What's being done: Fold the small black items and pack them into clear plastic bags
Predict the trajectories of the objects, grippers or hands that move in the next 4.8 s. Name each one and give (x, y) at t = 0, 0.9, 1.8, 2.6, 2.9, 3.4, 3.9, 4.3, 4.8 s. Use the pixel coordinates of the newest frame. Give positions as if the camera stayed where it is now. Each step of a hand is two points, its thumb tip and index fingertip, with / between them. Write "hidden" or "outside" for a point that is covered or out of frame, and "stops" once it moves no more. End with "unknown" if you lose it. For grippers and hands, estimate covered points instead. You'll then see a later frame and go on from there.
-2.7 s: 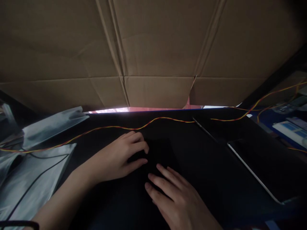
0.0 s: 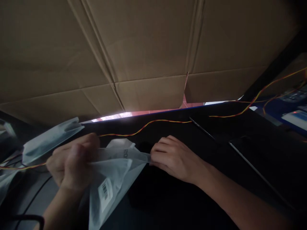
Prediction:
frosted plastic zip bag with barcode: (115, 176) (114, 180) (129, 182) (135, 184) (137, 182) (138, 177) (137, 175) (132, 180) (130, 176)
small black garment: (146, 185) (159, 157) (158, 173) (154, 173) (154, 183) (152, 179) (145, 180) (140, 180) (138, 184)
right hand: (149, 162)/(153, 164) (161, 154)/(151, 144) (143, 192)/(143, 165) (145, 180)/(140, 169) (149, 207)/(147, 196) (152, 193)/(143, 185) (137, 197)/(132, 178) (150, 188)/(142, 183) (141, 202)/(136, 196)

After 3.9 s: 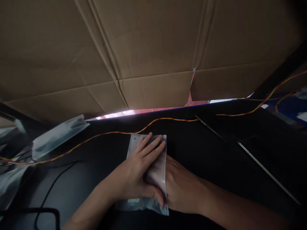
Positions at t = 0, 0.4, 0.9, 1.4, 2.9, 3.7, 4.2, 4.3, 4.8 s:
frosted plastic zip bag with barcode: (146, 176) (140, 181) (140, 178) (141, 181) (145, 189) (142, 195) (146, 198) (148, 193) (145, 194)
small black garment: (151, 179) (145, 179) (144, 182) (142, 178) (143, 190) (146, 199) (149, 202) (151, 200) (152, 197)
left hand: (163, 209)/(166, 141) (151, 203)/(159, 141) (160, 209)/(165, 145) (145, 206)/(154, 140) (153, 158)/(157, 141) (145, 144)/(141, 154) (153, 152)/(149, 162) (150, 148)/(147, 158) (143, 142)/(139, 151)
right hand: (144, 196)/(138, 176) (157, 187)/(148, 182) (148, 201)/(142, 195) (153, 174)/(156, 177) (153, 170)/(152, 149) (151, 160)/(166, 171) (143, 177)/(154, 172) (145, 173)/(155, 170) (151, 183)/(157, 172)

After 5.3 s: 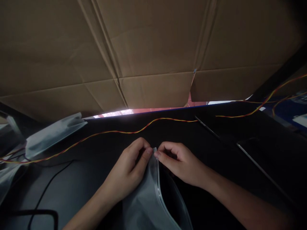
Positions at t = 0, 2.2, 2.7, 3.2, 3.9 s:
frosted plastic zip bag with barcode: (153, 198) (64, 172) stops
right hand: (151, 157)/(160, 164) (164, 152)/(180, 161) (166, 144)/(174, 153) (165, 145)/(177, 152) (164, 156)/(163, 140)

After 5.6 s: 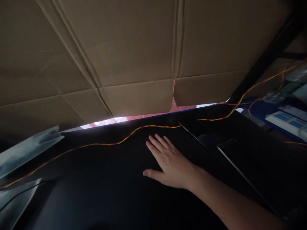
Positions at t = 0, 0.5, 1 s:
frosted plastic zip bag with barcode: (17, 203) (77, 206) (126, 209)

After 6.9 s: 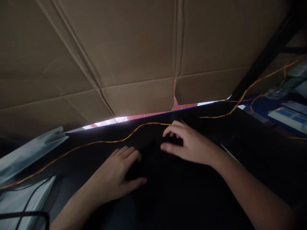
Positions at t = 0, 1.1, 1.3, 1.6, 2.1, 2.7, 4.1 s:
small black garment: (153, 165) (140, 180) (137, 178) (143, 179) (143, 182) (139, 186) (148, 193)
left hand: (140, 177)/(139, 168) (108, 153)/(111, 154) (114, 155)/(120, 157) (122, 205)/(125, 194) (137, 195)/(123, 193) (120, 157)/(119, 154) (117, 183)/(115, 189)
right hand: (161, 148)/(165, 142) (175, 206)/(178, 209) (157, 172)/(153, 175) (157, 160)/(155, 138) (151, 217)/(139, 184) (153, 168)/(154, 173) (165, 146)/(167, 149)

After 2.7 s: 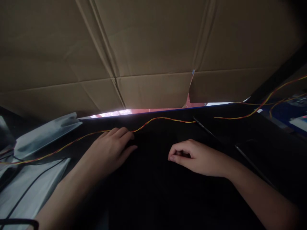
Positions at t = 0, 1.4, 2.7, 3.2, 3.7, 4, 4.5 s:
small black garment: (153, 176) (164, 183) (162, 184) (166, 185) (166, 185) (171, 189) (155, 198)
left hand: (135, 146)/(132, 144) (134, 170)/(130, 176) (123, 159)/(114, 168) unknown
right hand: (169, 161)/(169, 165) (183, 140)/(183, 144) (192, 152)/(192, 153) (207, 177)/(203, 172) (215, 160)/(218, 148) (207, 162)/(215, 159) (175, 164)/(165, 162)

